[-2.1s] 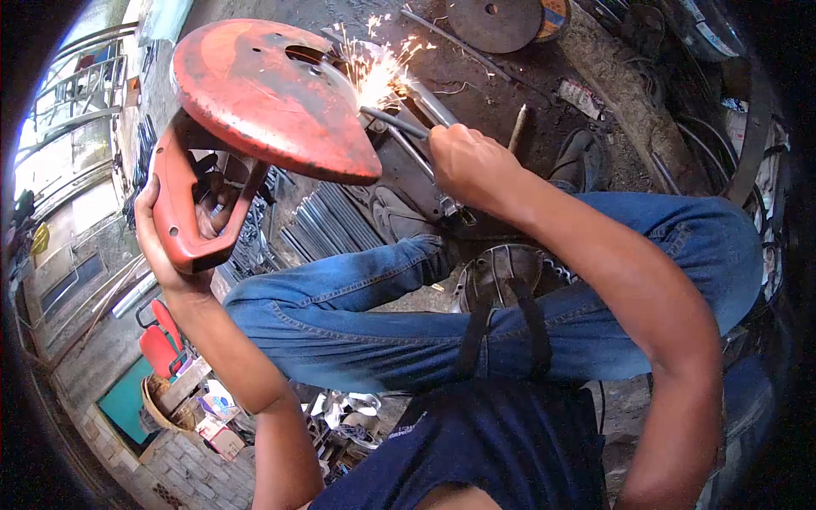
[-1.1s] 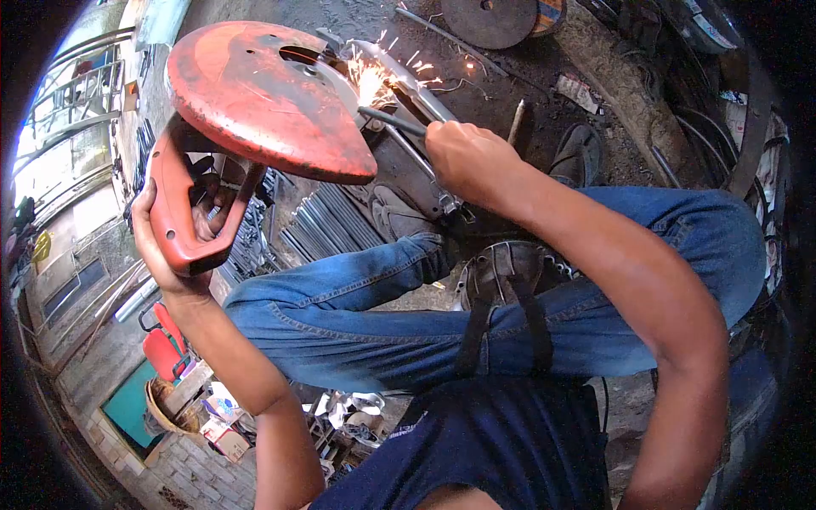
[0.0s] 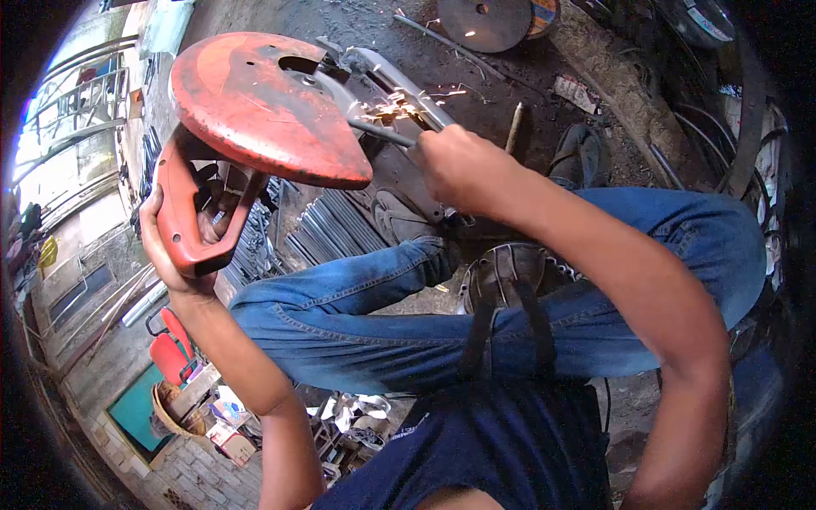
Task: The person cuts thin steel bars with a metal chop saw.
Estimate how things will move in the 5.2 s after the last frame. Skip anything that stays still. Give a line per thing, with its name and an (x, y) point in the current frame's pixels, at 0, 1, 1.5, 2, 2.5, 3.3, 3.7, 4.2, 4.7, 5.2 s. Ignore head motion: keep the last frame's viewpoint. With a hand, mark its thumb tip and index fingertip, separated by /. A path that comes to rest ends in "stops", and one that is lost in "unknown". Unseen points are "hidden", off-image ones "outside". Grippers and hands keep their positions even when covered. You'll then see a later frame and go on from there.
thin steel bar: (391, 136) (413, 116) (401, 116) (392, 125) (390, 127) (391, 124) (386, 124) (384, 130) (390, 134) (411, 105)
left hand: (153, 192)/(186, 161) (154, 187)/(190, 176) (150, 191)/(184, 169) (154, 200)/(189, 172) (156, 201)/(190, 180) (157, 203)/(191, 176) (157, 202)/(189, 176) (155, 199)/(189, 176) (152, 201)/(185, 172) (148, 193)/(176, 170)
right hand: (432, 162)/(436, 162) (429, 128)/(442, 147) (417, 130)/(441, 149) (412, 141)/(428, 152) (429, 151)/(431, 153) (426, 147)/(430, 151) (423, 147)/(425, 148) (421, 153)/(425, 154) (424, 156)/(429, 154) (429, 121)/(438, 132)

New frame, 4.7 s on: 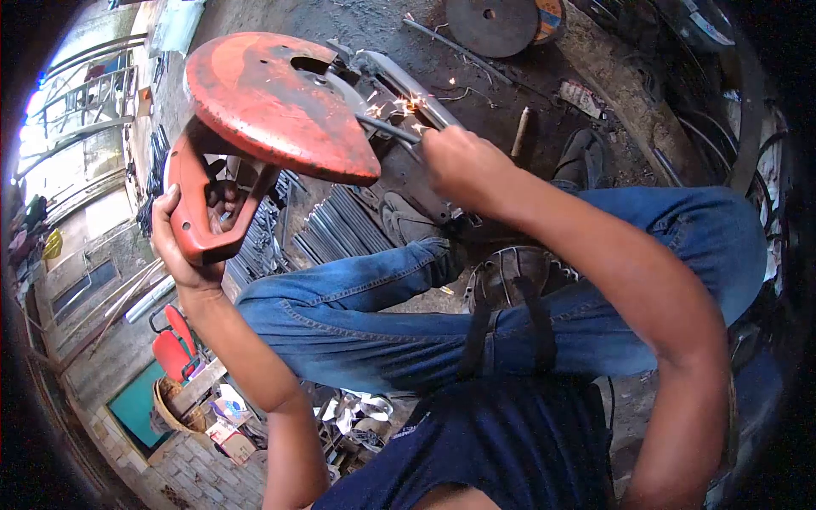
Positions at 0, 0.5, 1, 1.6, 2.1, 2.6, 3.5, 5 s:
thin steel bar: (400, 134) (421, 107) (419, 115) (408, 121) (405, 126) (401, 127) (398, 131) (397, 138)
right hand: (432, 156)/(437, 154) (438, 122)/(446, 133) (433, 127)/(441, 141) (421, 135)/(439, 152) (433, 142)/(438, 149) (428, 148)/(436, 151) (429, 153)/(433, 155) (431, 169)/(430, 169)

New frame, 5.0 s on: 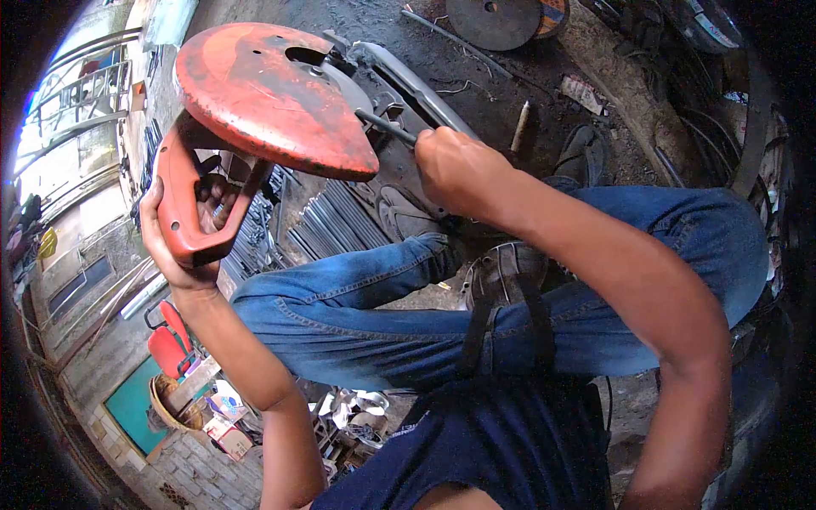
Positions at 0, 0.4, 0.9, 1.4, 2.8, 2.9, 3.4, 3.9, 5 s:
thin steel bar: (396, 131) (398, 129) (413, 108) (411, 115) (396, 121) (397, 122) (396, 122) (392, 126) (417, 95)
right hand: (432, 164)/(430, 164) (429, 161)/(435, 161) (429, 129)/(435, 132) (426, 127)/(435, 146) (426, 146)/(432, 148) (426, 146)/(433, 148) (427, 146)/(431, 148) (425, 154)/(427, 155) (435, 111)/(439, 128)

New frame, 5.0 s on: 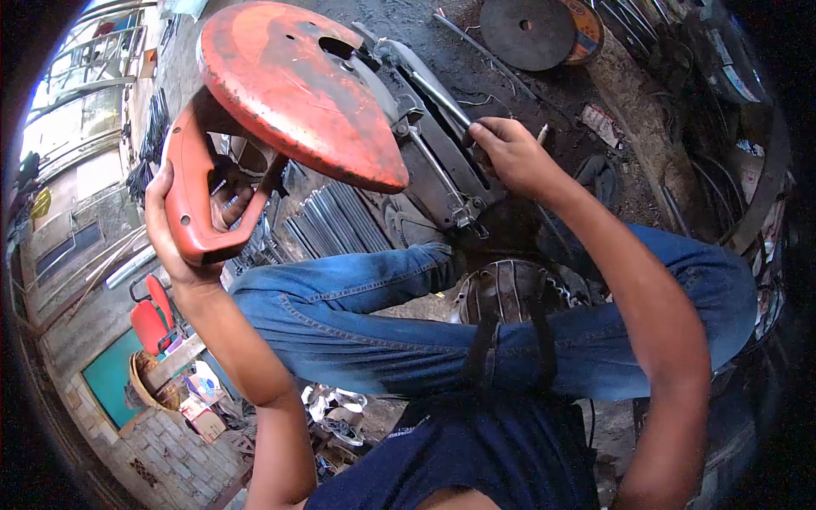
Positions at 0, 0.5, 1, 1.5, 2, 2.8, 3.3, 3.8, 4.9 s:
thin steel bar: (450, 108) (443, 123) (434, 126) (424, 125) (427, 131) (429, 130) (430, 125) (426, 129) (442, 120)
right hand: (467, 128)/(466, 145) (459, 136)/(463, 162) (447, 141)/(463, 160) (445, 141)/(459, 158) (457, 158)/(461, 158) (464, 159)/(465, 161) (461, 153)/(464, 151) (460, 157)/(460, 156) (456, 136)/(458, 152)

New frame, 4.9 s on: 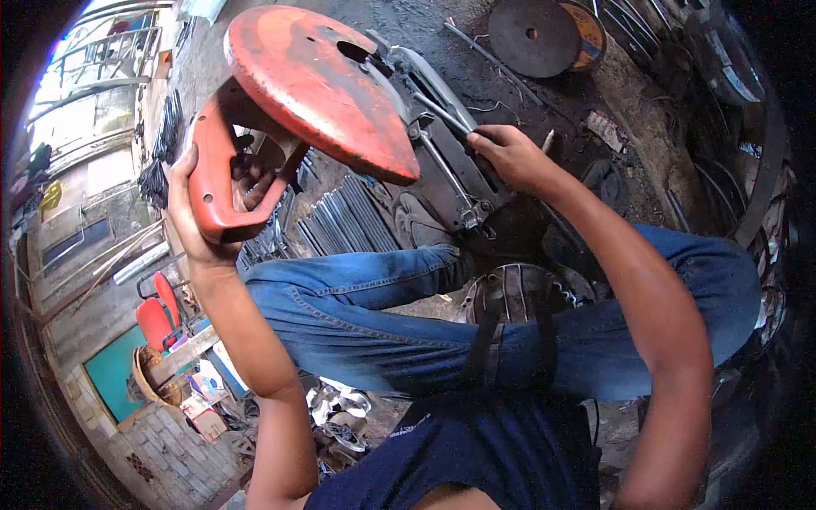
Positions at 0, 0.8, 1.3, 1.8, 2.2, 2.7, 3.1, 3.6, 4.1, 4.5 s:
thin steel bar: (451, 121) (434, 131) (436, 133) (438, 134) (439, 136) (434, 131) (449, 121) (448, 117) (449, 117) (441, 127)
right hand: (464, 136)/(466, 152) (461, 156)/(461, 153) (469, 165)/(465, 155) (467, 165)/(466, 162) (463, 162)/(462, 155) (452, 155)/(461, 158) (462, 145)/(469, 156) (464, 134)/(463, 153) (465, 133)/(460, 159) (454, 144)/(460, 156)

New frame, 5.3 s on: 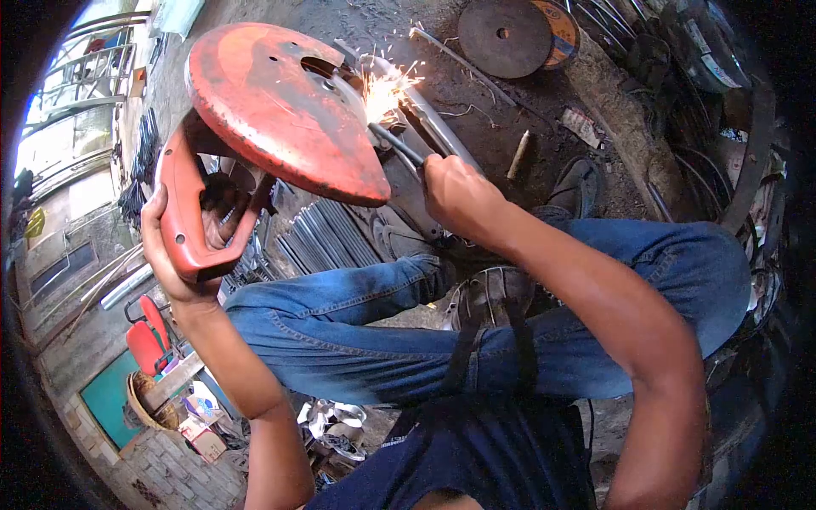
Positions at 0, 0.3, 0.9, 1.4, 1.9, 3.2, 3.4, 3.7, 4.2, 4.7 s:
thin steel bar: (404, 149) (407, 149) (410, 145) (407, 146) (402, 158) (403, 143) (405, 143) (402, 149) (415, 129) (418, 134)
right hand: (435, 175)/(436, 178) (439, 176)/(440, 177) (443, 173)/(446, 175) (442, 176)/(444, 176) (436, 190)/(441, 187) (427, 166)/(434, 170) (439, 170)/(442, 169) (426, 172)/(436, 170) (437, 145)/(430, 167) (437, 144)/(437, 168)

